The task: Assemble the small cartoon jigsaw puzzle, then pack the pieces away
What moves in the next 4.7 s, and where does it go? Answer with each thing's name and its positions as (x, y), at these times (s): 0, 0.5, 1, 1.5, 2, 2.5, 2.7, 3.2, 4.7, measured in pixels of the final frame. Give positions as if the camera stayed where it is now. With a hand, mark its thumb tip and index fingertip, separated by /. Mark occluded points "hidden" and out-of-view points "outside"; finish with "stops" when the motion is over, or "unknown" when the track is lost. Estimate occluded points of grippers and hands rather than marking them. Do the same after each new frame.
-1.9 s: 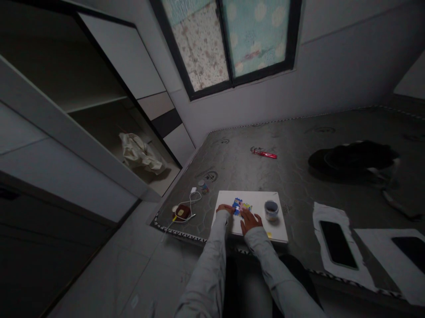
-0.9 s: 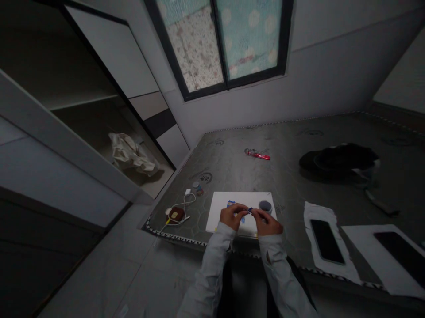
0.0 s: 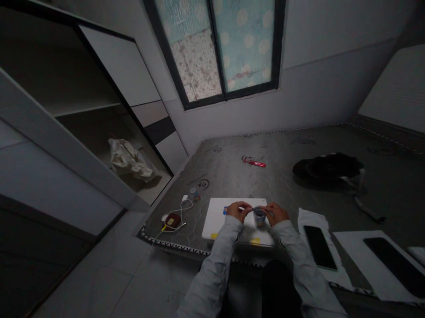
small cartoon jigsaw puzzle: (226, 210) (226, 210) (226, 210) (226, 210) (226, 210) (226, 210) (226, 210) (226, 216) (235, 218)
blue patterned jigsaw piece: hidden hidden hidden hidden hidden hidden hidden (224, 213) (230, 222)
left hand: (251, 210)/(251, 208) (258, 210)/(257, 207) (222, 206)/(223, 203) (225, 217)/(225, 208) (226, 217)/(226, 210) (225, 213)/(225, 210) (224, 211)/(225, 210) (220, 211)/(221, 209) (217, 222)/(217, 219)
right hand: (262, 209)/(259, 207) (274, 211)/(270, 209) (268, 227)/(264, 223) (233, 228)/(230, 218) (234, 229)/(231, 218) (234, 229)/(230, 218) (234, 228)/(231, 217) (235, 221)/(231, 217) (230, 219)/(231, 221)

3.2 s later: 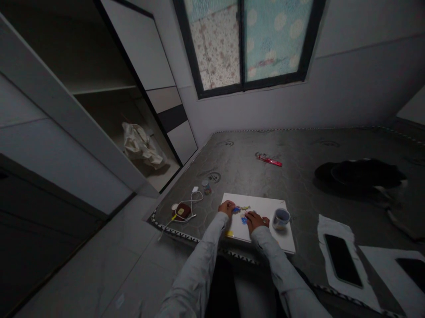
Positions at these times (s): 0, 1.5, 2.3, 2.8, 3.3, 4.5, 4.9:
blue patterned jigsaw piece: (237, 210) (245, 221) (258, 234) (248, 225) (278, 219) hidden hidden
left hand: (233, 207)/(234, 206) (231, 218)/(231, 216) (230, 220)/(231, 217) (247, 225)/(246, 224) (243, 219)/(241, 216) (257, 207)/(260, 205) (235, 215)/(234, 210)
right hand: (250, 220)/(245, 215) (246, 217)/(245, 219) (258, 231)/(259, 231) (248, 224)/(250, 225) (278, 220)/(278, 219) (298, 218)/(293, 211) (252, 228)/(248, 221)

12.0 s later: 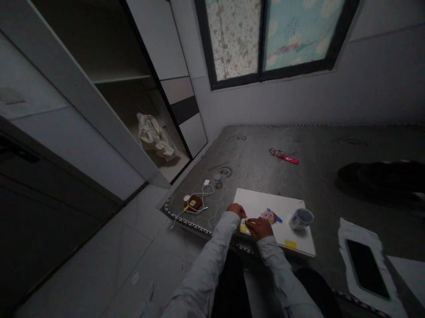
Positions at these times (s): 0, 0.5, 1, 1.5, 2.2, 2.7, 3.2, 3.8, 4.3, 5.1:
yellow multicolored jigsaw pieces: (244, 221) (245, 223) (245, 223) (245, 222) (263, 215) (279, 209) (307, 215) hidden hidden hidden
left hand: (245, 218)/(245, 215) (243, 214)/(244, 210) (246, 216)/(244, 213) (245, 225)/(245, 220) (246, 226)/(245, 221) (275, 209)/(276, 206) (302, 215)/(302, 211) (269, 206)/(270, 203) (267, 224)/(261, 220) unknown
right hand: (249, 224)/(246, 222) (265, 231)/(262, 228) (266, 232)/(262, 229) (265, 235)/(261, 232) (271, 236)/(267, 233) (293, 245)/(289, 240) (294, 246)/(288, 241) (293, 245)/(288, 241) (274, 231)/(269, 222) (268, 232)/(267, 222)

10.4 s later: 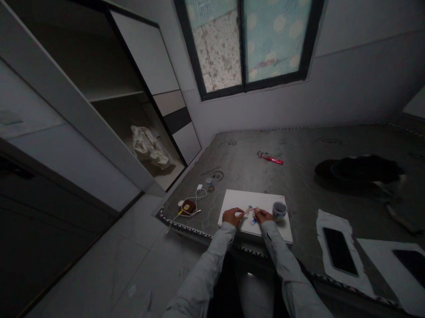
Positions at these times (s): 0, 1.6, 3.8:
left hand: (244, 214)/(244, 213) (234, 212)/(234, 212) unknown

